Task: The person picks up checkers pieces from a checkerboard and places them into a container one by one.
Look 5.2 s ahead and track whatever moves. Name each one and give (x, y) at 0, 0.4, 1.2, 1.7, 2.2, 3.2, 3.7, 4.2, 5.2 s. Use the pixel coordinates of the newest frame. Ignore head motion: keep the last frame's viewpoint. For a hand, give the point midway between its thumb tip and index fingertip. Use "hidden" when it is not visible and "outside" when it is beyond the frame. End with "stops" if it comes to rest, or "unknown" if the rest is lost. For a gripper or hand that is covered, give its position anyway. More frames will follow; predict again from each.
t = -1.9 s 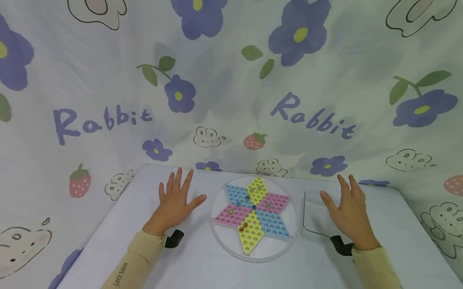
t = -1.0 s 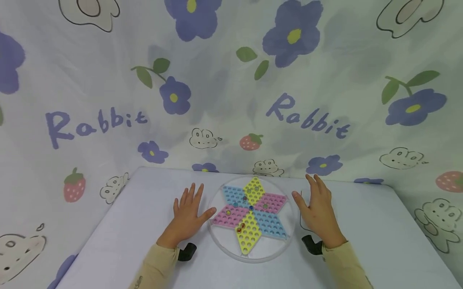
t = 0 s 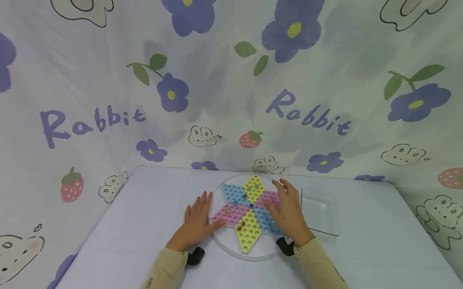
green glass marble: (265, 205) (265, 205) (265, 205) (265, 204) (266, 204) (265, 204) (266, 200) (273, 199) (289, 197)
right hand: (262, 192) (257, 198) (256, 204) (257, 206) (258, 206) (258, 204) (259, 201) (265, 200) (283, 200)

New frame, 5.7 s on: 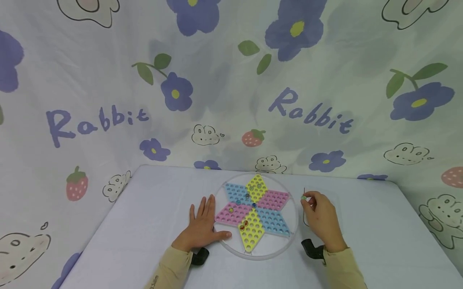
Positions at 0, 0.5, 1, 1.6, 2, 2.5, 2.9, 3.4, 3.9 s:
right hand: (297, 199) (305, 200) (305, 203) (304, 203) (304, 199) (297, 198) (288, 198) (279, 198) (268, 199)

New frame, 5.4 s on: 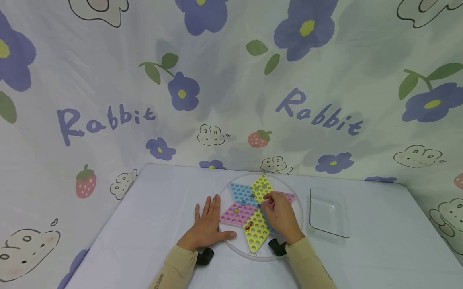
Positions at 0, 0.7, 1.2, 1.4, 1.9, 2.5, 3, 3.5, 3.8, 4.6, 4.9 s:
blue glass marble: (259, 206) (259, 205) (259, 204) (260, 204) (261, 203) (264, 201) (269, 199) (277, 198) (284, 198) (299, 199) (304, 201)
right hand: (256, 202) (251, 205) (250, 207) (251, 206) (252, 205) (255, 202) (261, 200) (269, 199) (276, 200) (292, 201) (296, 203)

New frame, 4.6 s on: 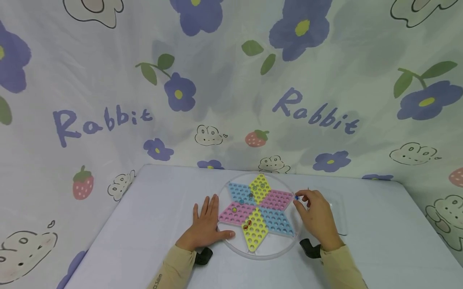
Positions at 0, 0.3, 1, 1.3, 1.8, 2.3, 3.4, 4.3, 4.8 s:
blue glass marble: (297, 197) (301, 200) (309, 204) (312, 206) (311, 214) (309, 221) stops
right hand: (289, 200) (294, 202) (301, 207) (305, 208) (306, 210) (303, 206) (278, 202) (262, 207) (255, 211)

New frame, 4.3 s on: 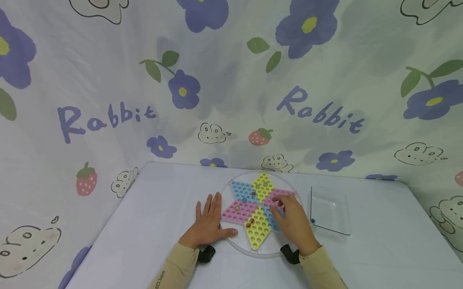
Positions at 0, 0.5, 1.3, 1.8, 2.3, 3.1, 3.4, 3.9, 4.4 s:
red glass marble: (252, 221) (252, 221) (252, 221) (252, 221) (251, 221) (253, 219) (255, 217) (259, 211) (265, 208)
right hand: (265, 205) (258, 210) (247, 219) (245, 222) (243, 224) (244, 222) (245, 220) (251, 215) (257, 211)

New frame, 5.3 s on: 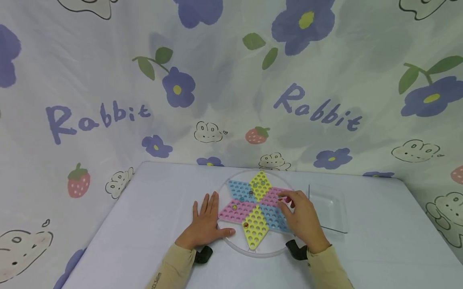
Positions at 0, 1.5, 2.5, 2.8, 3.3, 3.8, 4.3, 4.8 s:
red glass marble: (280, 197) (307, 194) (314, 201) (310, 212) (310, 212) hidden hidden hidden
right hand: (272, 201) (300, 194) (307, 202) (308, 201) (305, 198) (298, 198) (291, 199) (279, 202)

